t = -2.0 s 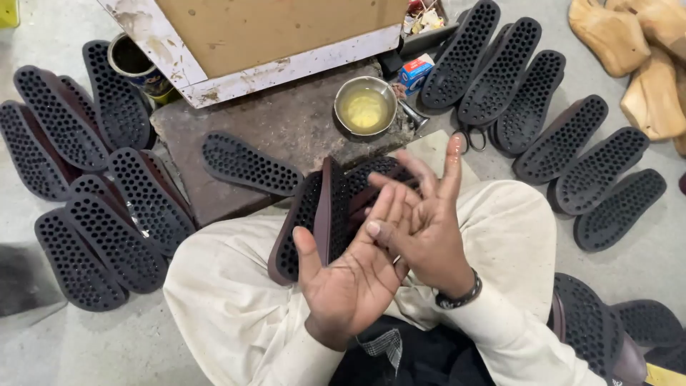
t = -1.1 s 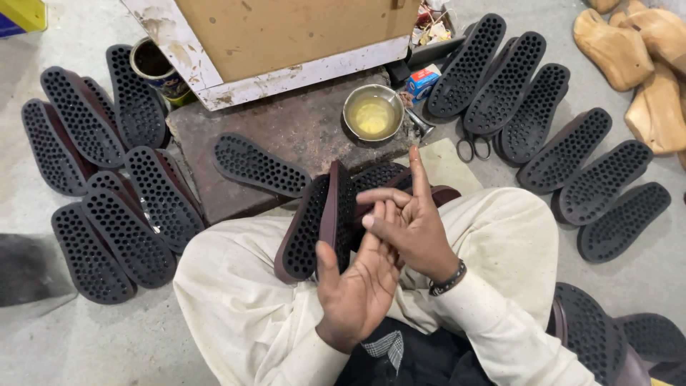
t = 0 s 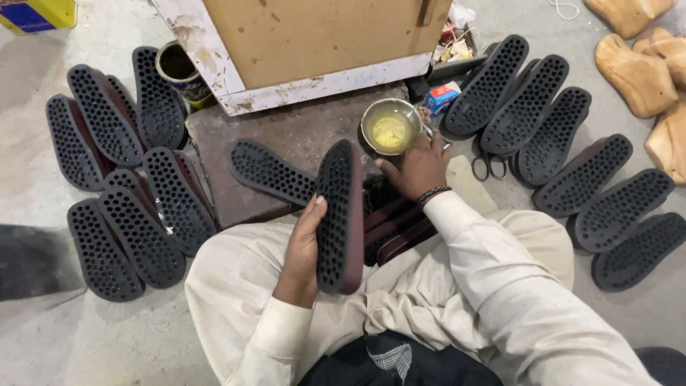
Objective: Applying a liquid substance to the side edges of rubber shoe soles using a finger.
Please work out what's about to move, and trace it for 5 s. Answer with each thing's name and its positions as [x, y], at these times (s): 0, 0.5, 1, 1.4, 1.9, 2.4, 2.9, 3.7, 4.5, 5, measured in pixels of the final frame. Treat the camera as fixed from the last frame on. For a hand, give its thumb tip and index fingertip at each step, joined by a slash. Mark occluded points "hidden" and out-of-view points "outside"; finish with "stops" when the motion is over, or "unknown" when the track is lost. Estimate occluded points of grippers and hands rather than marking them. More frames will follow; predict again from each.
black perforated shoe sole with maroon edge: [340, 217] [355, 232] [370, 255] [373, 256] [367, 251] [372, 246] [363, 235] [358, 231] [352, 219] [393, 231]
left hand: [320, 205]/[324, 183] [347, 215]/[369, 193] [360, 250]/[368, 204] [362, 254]/[361, 207] [360, 237]/[375, 195] [365, 231]/[382, 193] [356, 215]/[377, 194] [346, 207]/[376, 207] [322, 206]/[358, 208] [387, 260]/[369, 192]
right hand: [379, 166]/[407, 144] [395, 258]/[378, 228] [417, 248]/[415, 201] [437, 235]/[424, 200] [413, 254]/[409, 216] [409, 247]/[393, 213] [409, 264]/[390, 234] [397, 305]/[362, 291] [375, 321]/[395, 287] [416, 235]/[469, 160]

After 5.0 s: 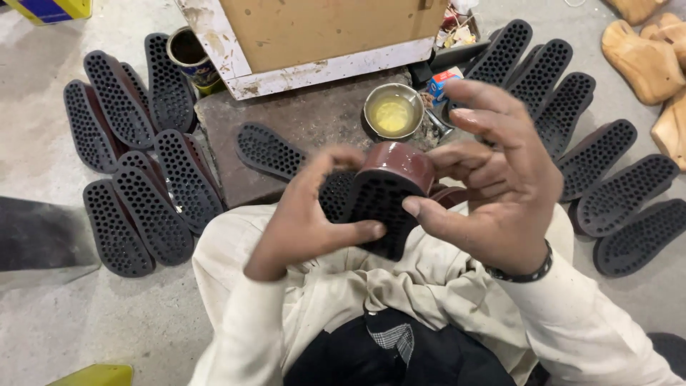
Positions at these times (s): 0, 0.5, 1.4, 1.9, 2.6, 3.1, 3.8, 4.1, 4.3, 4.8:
black perforated shoe sole with maroon edge: [388, 199] [355, 206] [359, 235] [356, 253] [347, 234] [345, 202] [313, 165] [315, 163] [315, 162] [342, 169]
left hand: [381, 226]/[365, 162] [349, 197]/[359, 185] [342, 214]/[373, 184] [340, 231]/[376, 204] [326, 202]/[354, 181] [330, 182]/[346, 177] [307, 204]/[315, 195] [302, 204]/[311, 200] [301, 209]/[312, 200] [321, 230]/[344, 204]
right hand: [407, 195]/[455, 118] [385, 147]/[395, 116] [397, 162]/[377, 136] [412, 154]/[371, 139] [381, 255]/[352, 238] [370, 284]/[378, 200] [375, 156]/[397, 131] [370, 159]/[388, 133] [379, 158]/[373, 120] [397, 302]/[374, 161]

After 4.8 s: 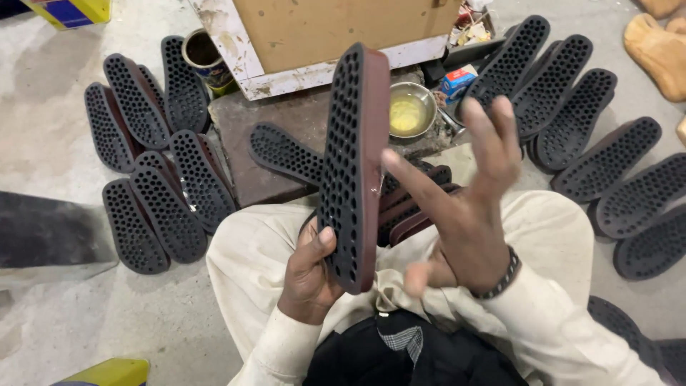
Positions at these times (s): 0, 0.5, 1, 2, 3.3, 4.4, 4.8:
black perforated shoe sole with maroon edge: [355, 168] [352, 172] [359, 171] outside outside [644, 235] [644, 235]
black perforated shoe sole with maroon edge: hidden hidden [317, 210] [317, 210] [317, 210] [349, 204] [339, 220]
left hand: [334, 229]/[356, 203] [331, 222]/[352, 209] [347, 218]/[359, 199] [667, 305]/[626, 279] [636, 273]/[649, 248] [349, 214]/[320, 178] [321, 185]/[339, 197]
right hand: [411, 301]/[387, 160] [465, 350]/[373, 238] [424, 275]/[411, 234] [659, 266]/outside [636, 252]/[655, 245] [392, 149]/[401, 124] [380, 142]/[407, 114]

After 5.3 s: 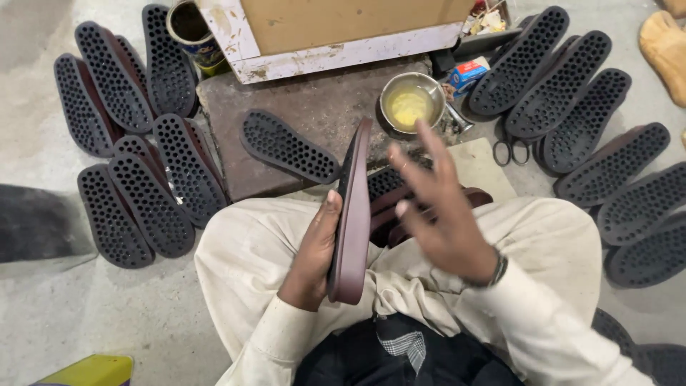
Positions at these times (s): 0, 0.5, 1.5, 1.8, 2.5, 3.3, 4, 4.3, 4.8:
black perforated shoe sole with maroon edge: [352, 212] [406, 254] [420, 257] [408, 250] [377, 227] [368, 224] [377, 203] [454, 214] [353, 165]
left hand: [334, 192]/[361, 195] [371, 232]/[373, 191] [381, 221]/[399, 186] [376, 213]/[392, 185] [349, 183]/[372, 197] [338, 181]/[370, 196] [347, 192]/[393, 197] [412, 219]/[344, 136] [361, 192]/[355, 156]
right hand: [398, 201]/[391, 150] [425, 232]/[423, 193] [439, 222]/[427, 184] [448, 210]/[428, 188] [413, 285]/[389, 272] [359, 289]/[368, 287] [386, 248]/[444, 223] [447, 193]/[549, 103] [389, 141]/[413, 104]

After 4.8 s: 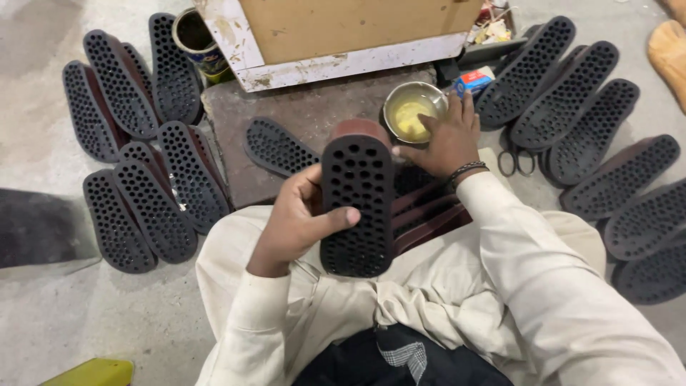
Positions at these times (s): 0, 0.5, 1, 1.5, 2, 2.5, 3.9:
black perforated shoe sole with maroon edge: [357, 199] [357, 220] [373, 264] [377, 290] [357, 255] [355, 232] [352, 180]
left hand: [365, 214]/[360, 177] [344, 210]/[360, 181] [360, 256]/[386, 197] [362, 268]/[394, 211] [339, 216]/[366, 202] [336, 204]/[344, 188] [328, 239]/[346, 217]
right hand: [394, 156]/[419, 119] [388, 148]/[398, 153] [432, 223]/[413, 197] [433, 219]/[408, 199] [434, 269]/[383, 262] [427, 327]/[403, 271] [388, 311]/[378, 182]

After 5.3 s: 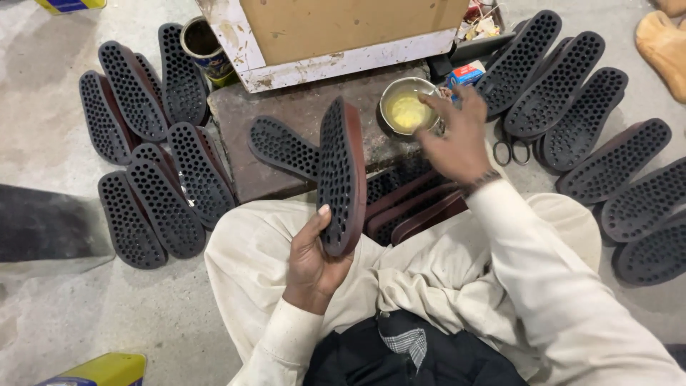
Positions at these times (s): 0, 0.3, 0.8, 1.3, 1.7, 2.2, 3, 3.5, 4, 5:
black perforated shoe sole with maroon edge: [342, 177] [340, 172] [426, 139] outside outside [640, 159] [632, 157] stops
black perforated shoe sole with maroon edge: [402, 195] [402, 195] [402, 195] [402, 195] [402, 195] [402, 195] [402, 195] [402, 195] [403, 190] [354, 182]
left hand: [327, 204]/[337, 199] [325, 203]/[336, 194] [434, 187]/[428, 170] [638, 277]/[631, 249] [627, 274]/[631, 248] [614, 264]/[617, 241] [570, 235]/[574, 214] [442, 214]/[443, 184] [439, 209]/[443, 198] [330, 168]/[362, 153]
right hand: [414, 134]/[421, 97] [407, 166]/[429, 125] [465, 217]/[530, 160] [672, 256]/outside [649, 239]/outside [597, 200]/[653, 198] [610, 172]/[667, 152] [481, 159]/[497, 115] [468, 167]/[476, 127] [397, 143]/[426, 112]

